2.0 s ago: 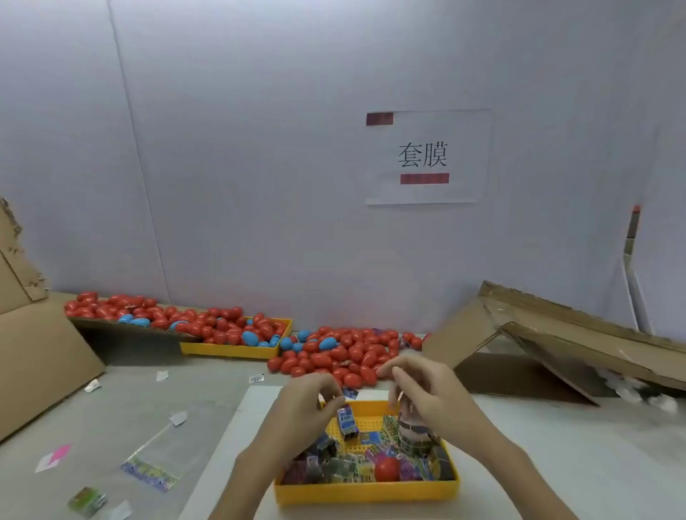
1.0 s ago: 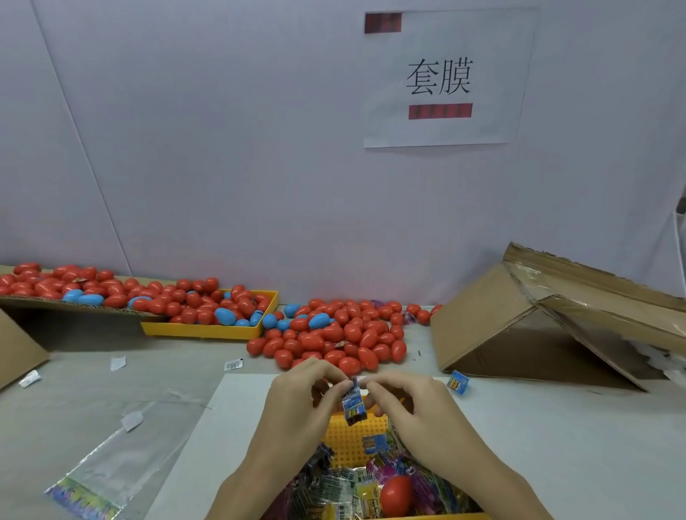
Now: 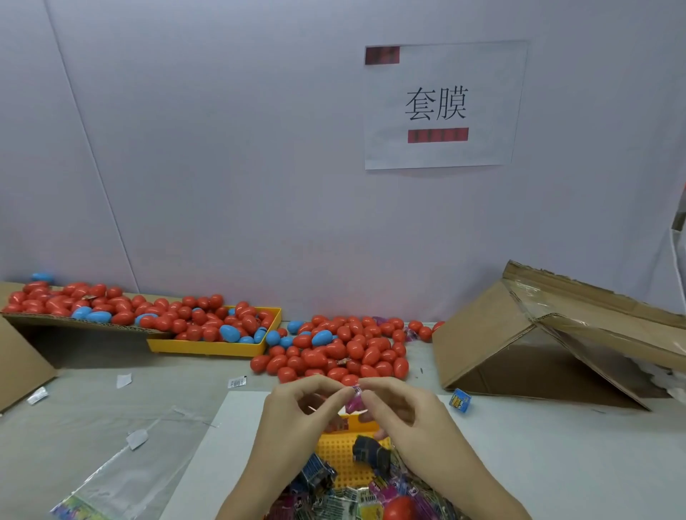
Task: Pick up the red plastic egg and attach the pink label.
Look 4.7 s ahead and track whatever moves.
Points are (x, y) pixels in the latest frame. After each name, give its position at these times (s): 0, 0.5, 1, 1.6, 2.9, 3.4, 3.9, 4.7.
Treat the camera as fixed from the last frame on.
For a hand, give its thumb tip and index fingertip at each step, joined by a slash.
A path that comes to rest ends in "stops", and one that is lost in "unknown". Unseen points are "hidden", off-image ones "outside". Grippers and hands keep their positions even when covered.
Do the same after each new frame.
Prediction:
red plastic egg: hidden hidden (315, 361) (348, 376) (368, 380) (369, 379) (369, 384) (361, 382)
pink label sleeve: (355, 401) (366, 412) (374, 420) (367, 429) (397, 391) (395, 389) (393, 387) (389, 379)
left hand: (352, 391)/(355, 393) (367, 398)/(371, 408) (318, 357)/(318, 335) (363, 388)/(348, 362) (371, 393)/(368, 367) (375, 397)/(365, 360) (357, 380)/(372, 406) (363, 384)/(361, 364)
right hand: (361, 394)/(353, 380) (367, 410)/(366, 405) (372, 420)/(374, 424) (369, 425)/(361, 428) (379, 394)/(377, 370) (388, 384)/(374, 376) (380, 390)/(376, 367) (381, 394)/(370, 357)

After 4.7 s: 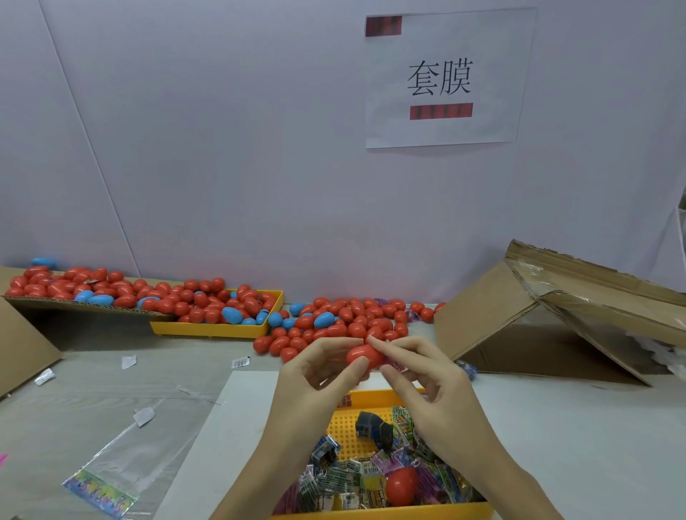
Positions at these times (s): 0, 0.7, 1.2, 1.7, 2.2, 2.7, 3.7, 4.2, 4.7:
red plastic egg: (364, 357) (372, 371) (370, 371) (370, 374) (369, 370) (363, 366) (363, 367) (372, 367) (371, 367)
pink label sleeve: (392, 354) (389, 348) (386, 352) (386, 357) (383, 354) (380, 359) (377, 356) (383, 354) (378, 354)
left hand: (366, 359)/(364, 339) (376, 377)/(374, 345) (376, 376)/(376, 351) (375, 373)/(374, 356) (370, 369)/(373, 353) (368, 366)/(370, 350) (377, 374)/(367, 349) (377, 374)/(372, 347) (374, 379)/(366, 354)
right hand: (384, 368)/(373, 332) (395, 355)/(411, 303) (390, 358)/(407, 302) (390, 361)/(402, 306) (395, 363)/(393, 352) (394, 362)/(387, 363) (384, 363)/(374, 355) (388, 360)/(379, 353) (386, 361)/(372, 358)

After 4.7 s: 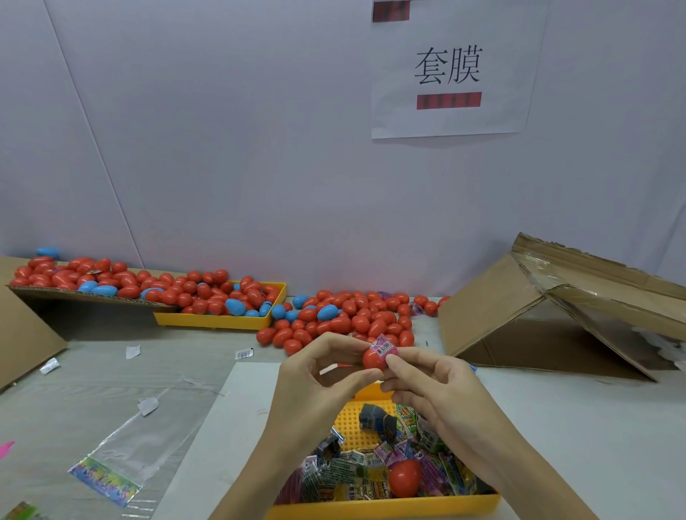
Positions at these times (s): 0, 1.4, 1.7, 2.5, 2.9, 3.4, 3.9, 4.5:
pink label sleeve: (383, 346) (375, 355) (389, 356) (379, 351) (375, 353) (372, 346) (371, 348) (371, 360)
left hand: (379, 372)/(371, 346) (379, 379)/(367, 356) (380, 376)/(383, 343) (375, 357)/(376, 338) (374, 362)/(369, 330) (366, 354)/(365, 328) (369, 352)/(363, 333) (382, 373)/(376, 340)
right hand: (391, 354)/(377, 350) (381, 362)/(367, 361) (385, 355)/(370, 351) (374, 367)/(378, 338) (391, 355)/(381, 335) (386, 357)/(383, 326) (387, 359)/(382, 328) (391, 355)/(379, 338)

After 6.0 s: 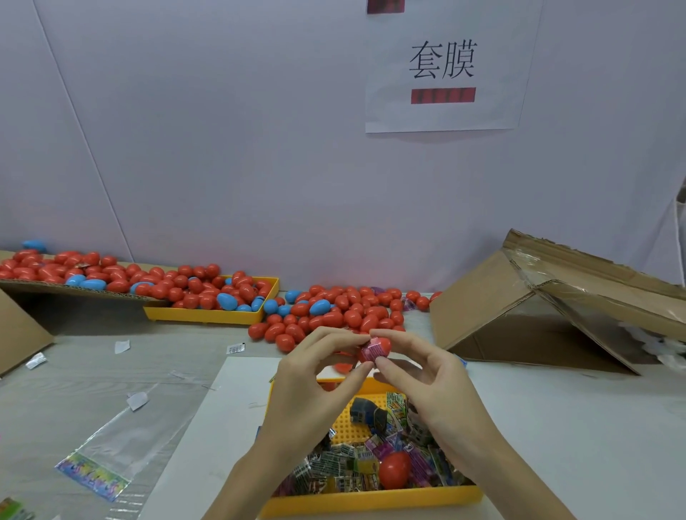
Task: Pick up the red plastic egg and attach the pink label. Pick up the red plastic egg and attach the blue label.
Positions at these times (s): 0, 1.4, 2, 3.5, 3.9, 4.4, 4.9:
dark blue label sleeve: (367, 414) (365, 411) (362, 388) (360, 374) (360, 365) (364, 369) (355, 401)
left hand: (370, 366)/(371, 337) (358, 408)/(357, 394) (359, 383)/(351, 372) (365, 378)/(354, 347) (366, 368)/(363, 356) (367, 373)/(365, 359) (350, 390)/(349, 385)
right hand: (376, 358)/(373, 330) (373, 380)/(355, 381) (366, 384)/(353, 375) (369, 377)/(351, 363) (376, 368)/(378, 366) (379, 374)/(379, 374) (372, 394)/(382, 396)

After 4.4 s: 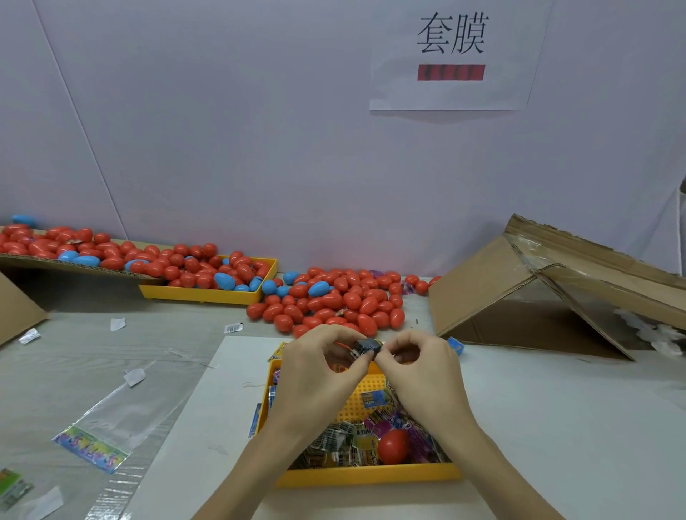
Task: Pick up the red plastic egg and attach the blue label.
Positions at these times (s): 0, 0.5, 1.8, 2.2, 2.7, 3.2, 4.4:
dark blue label sleeve: (367, 347) (356, 379) (367, 379) (375, 406) stops
red plastic egg: (340, 342) (340, 342) (340, 342) (338, 341) (358, 341) (366, 325) (360, 325)
left hand: (368, 352)/(367, 338) (351, 369)/(350, 364) (344, 348)/(341, 339) (345, 349)/(354, 334) (369, 348)/(380, 320) (366, 339)/(361, 308) (360, 325)/(365, 333)
right hand: (380, 353)/(381, 353) (373, 373)/(383, 375) (369, 371)/(357, 367) (376, 355)/(361, 354) (364, 344)/(358, 316) (379, 324)/(372, 314) (367, 334)/(363, 320)

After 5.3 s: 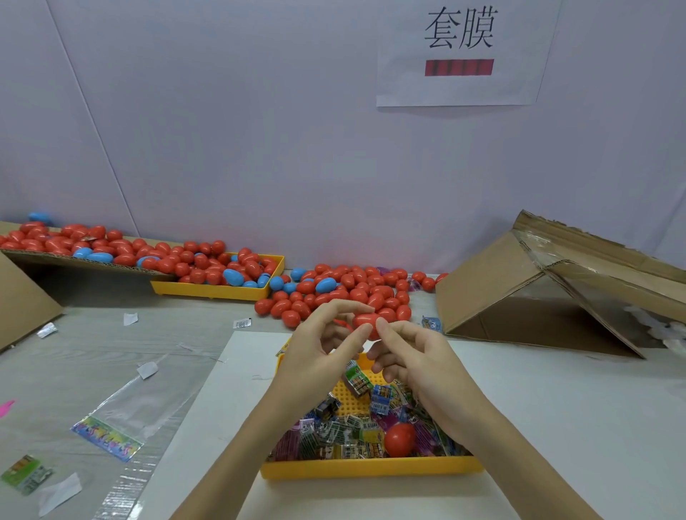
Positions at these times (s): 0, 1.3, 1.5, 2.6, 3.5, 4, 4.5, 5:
red plastic egg: (368, 326) (348, 332) (345, 328) (332, 337) (349, 332) (366, 337) stops
green label sleeve: (357, 378) (356, 373) (362, 367) (368, 341) (381, 338) (389, 326) stops
left hand: (370, 326)/(373, 308) (357, 340)/(353, 316) (352, 336)/(352, 311) (363, 337)/(362, 332) (361, 336)/(353, 295) (372, 336)/(371, 317) stops
right hand: (380, 319)/(365, 334) (364, 366)/(366, 365) (369, 357)/(365, 363) (373, 330)/(368, 333) (383, 345)/(377, 337) (392, 322)/(389, 325) (388, 329)/(386, 328) (390, 327)/(386, 325)

